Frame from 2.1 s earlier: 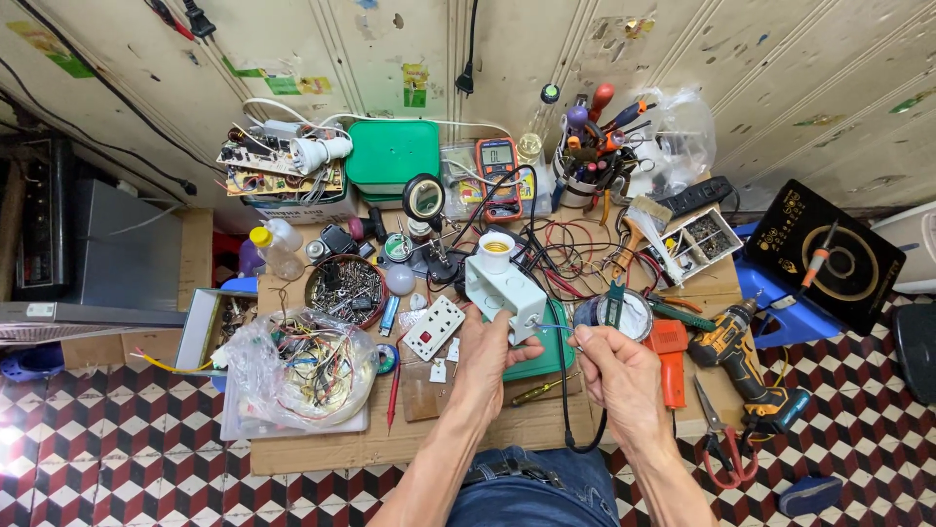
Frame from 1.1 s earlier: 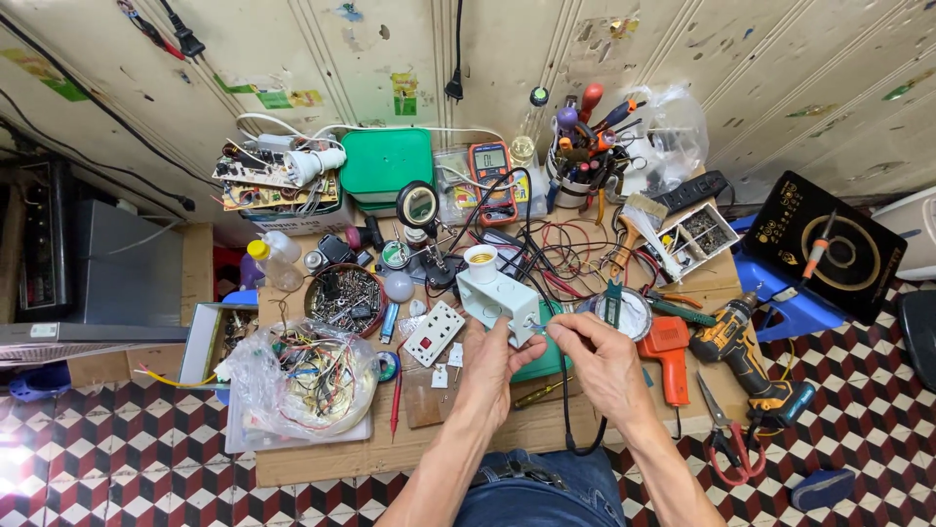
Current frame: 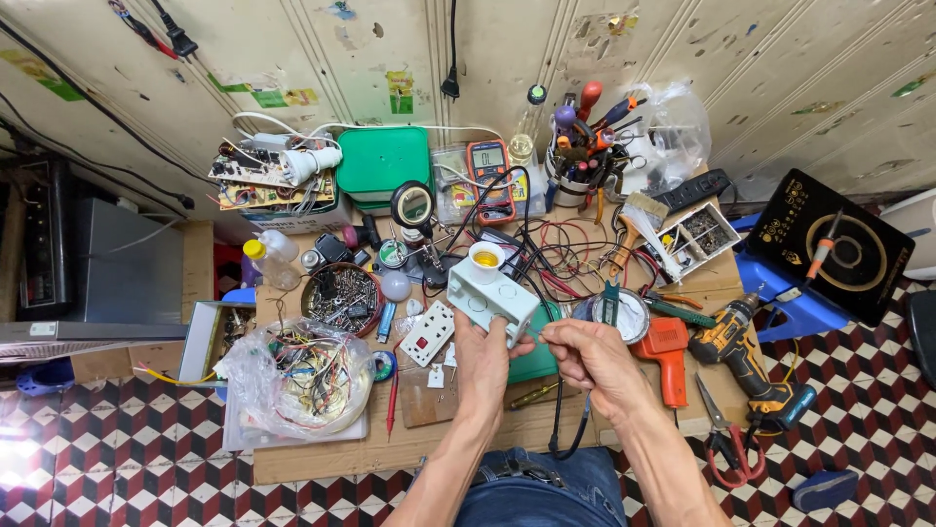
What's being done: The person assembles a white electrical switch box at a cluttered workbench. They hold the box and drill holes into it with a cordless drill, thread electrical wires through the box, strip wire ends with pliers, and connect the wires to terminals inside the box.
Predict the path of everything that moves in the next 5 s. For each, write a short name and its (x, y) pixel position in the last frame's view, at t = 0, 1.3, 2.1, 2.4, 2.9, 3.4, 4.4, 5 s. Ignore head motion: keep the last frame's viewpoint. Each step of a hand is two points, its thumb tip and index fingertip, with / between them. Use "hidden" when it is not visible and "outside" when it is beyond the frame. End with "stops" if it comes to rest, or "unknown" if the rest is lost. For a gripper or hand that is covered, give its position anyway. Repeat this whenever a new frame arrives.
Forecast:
white switch box with lamp socket: (491, 296) (492, 303) (499, 313) (488, 316) (468, 302) (471, 293) (498, 304) (496, 303)
black cable with blue wires: (557, 413) (545, 432) (526, 413) (512, 404) (501, 359) (501, 360) (559, 342) (570, 349)
left hand: (502, 317)/(491, 298) (503, 324)/(493, 312) (511, 338)/(480, 325) (500, 333)/(476, 333) (481, 322)/(458, 315) (483, 314)/(458, 304) (507, 324)/(513, 315) (515, 325)/(520, 321)
right hand: (554, 332)/(545, 336) (538, 336)/(539, 333) (537, 341)/(538, 339) (523, 383)/(530, 360) (539, 382)/(532, 366) (541, 344)/(530, 341) (549, 345)/(549, 332) (551, 340)/(553, 328)

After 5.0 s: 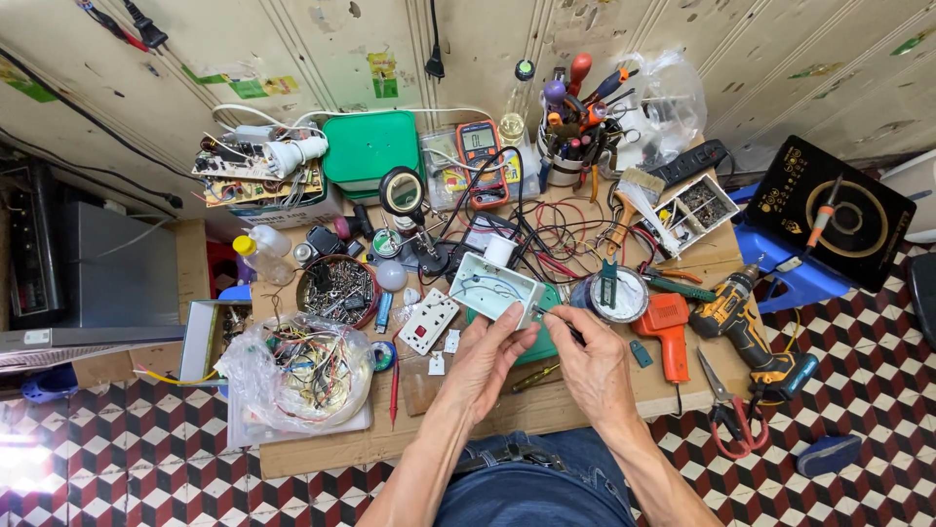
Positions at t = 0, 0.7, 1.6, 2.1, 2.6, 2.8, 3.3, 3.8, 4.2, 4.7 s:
white switch box with lamp socket: (494, 288) (490, 286) (490, 291) (492, 288) (491, 298) (488, 297) (491, 292) (506, 307) stops
black cable with blue wires: (570, 331) (568, 398) (537, 313) (562, 405) (577, 415) (575, 415) (564, 402) (570, 423) (564, 406) (585, 398)
left hand: (513, 310)/(519, 305) (516, 310)/(519, 300) (507, 312)/(513, 307) (517, 318)/(516, 301) (506, 311)/(516, 312) (506, 311)/(515, 310) (510, 314)/(516, 309) (522, 321)/(522, 334) (540, 361)/(552, 367) (548, 361)/(553, 362)
right hand: (551, 322)/(552, 310) (547, 317)/(541, 326) (541, 324)/(541, 313) (551, 317)/(552, 324) (541, 325)/(545, 312) (541, 324)/(544, 315) (547, 318)/(546, 336) (554, 366)/(543, 360) (557, 374)/(554, 372) (707, 297)/(706, 298)

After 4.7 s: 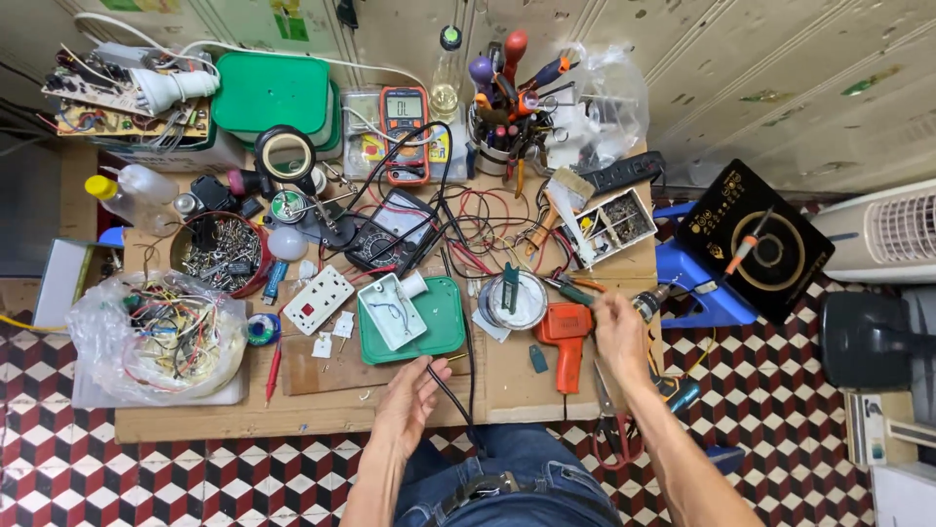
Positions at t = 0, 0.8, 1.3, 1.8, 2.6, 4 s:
green utility knife: (576, 294) (570, 277) (526, 344) (454, 344) (426, 372) (430, 368)
right hand: (599, 304)/(598, 305) (587, 289)/(585, 272) (533, 319)/(503, 317) (454, 363)/(443, 341) (427, 381)/(406, 351) (431, 375)/(412, 349)

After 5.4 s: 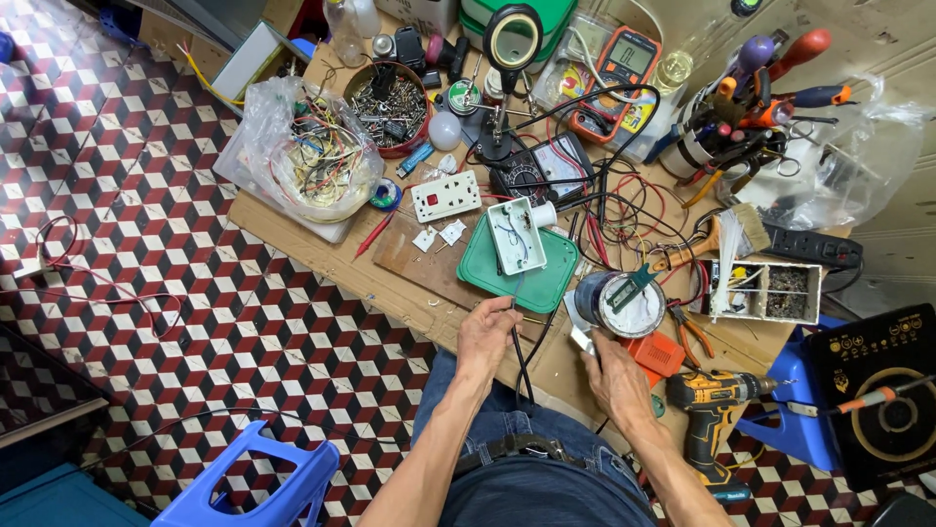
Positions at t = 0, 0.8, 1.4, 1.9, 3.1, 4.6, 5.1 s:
white switch box with lamp socket: (516, 236) (521, 240) (548, 253) stops
black cable with blue wires: (521, 363) (528, 384) (617, 309) (626, 333) (578, 396) (621, 430) (641, 399)
green utility knife: (588, 346) (630, 384) stops
left hand: (517, 315)/(515, 304) (522, 285)/(521, 263) (557, 286)/(550, 283) (573, 307)/(558, 300) (592, 329)/(587, 322) (596, 337)/(602, 327) (595, 336)/(594, 324)
right hand: (584, 355)/(590, 336) (539, 304)/(531, 304) (597, 302)/(597, 286) (602, 322)/(606, 299) (619, 303)/(609, 311) (646, 301)/(618, 324) (621, 321)/(613, 324)

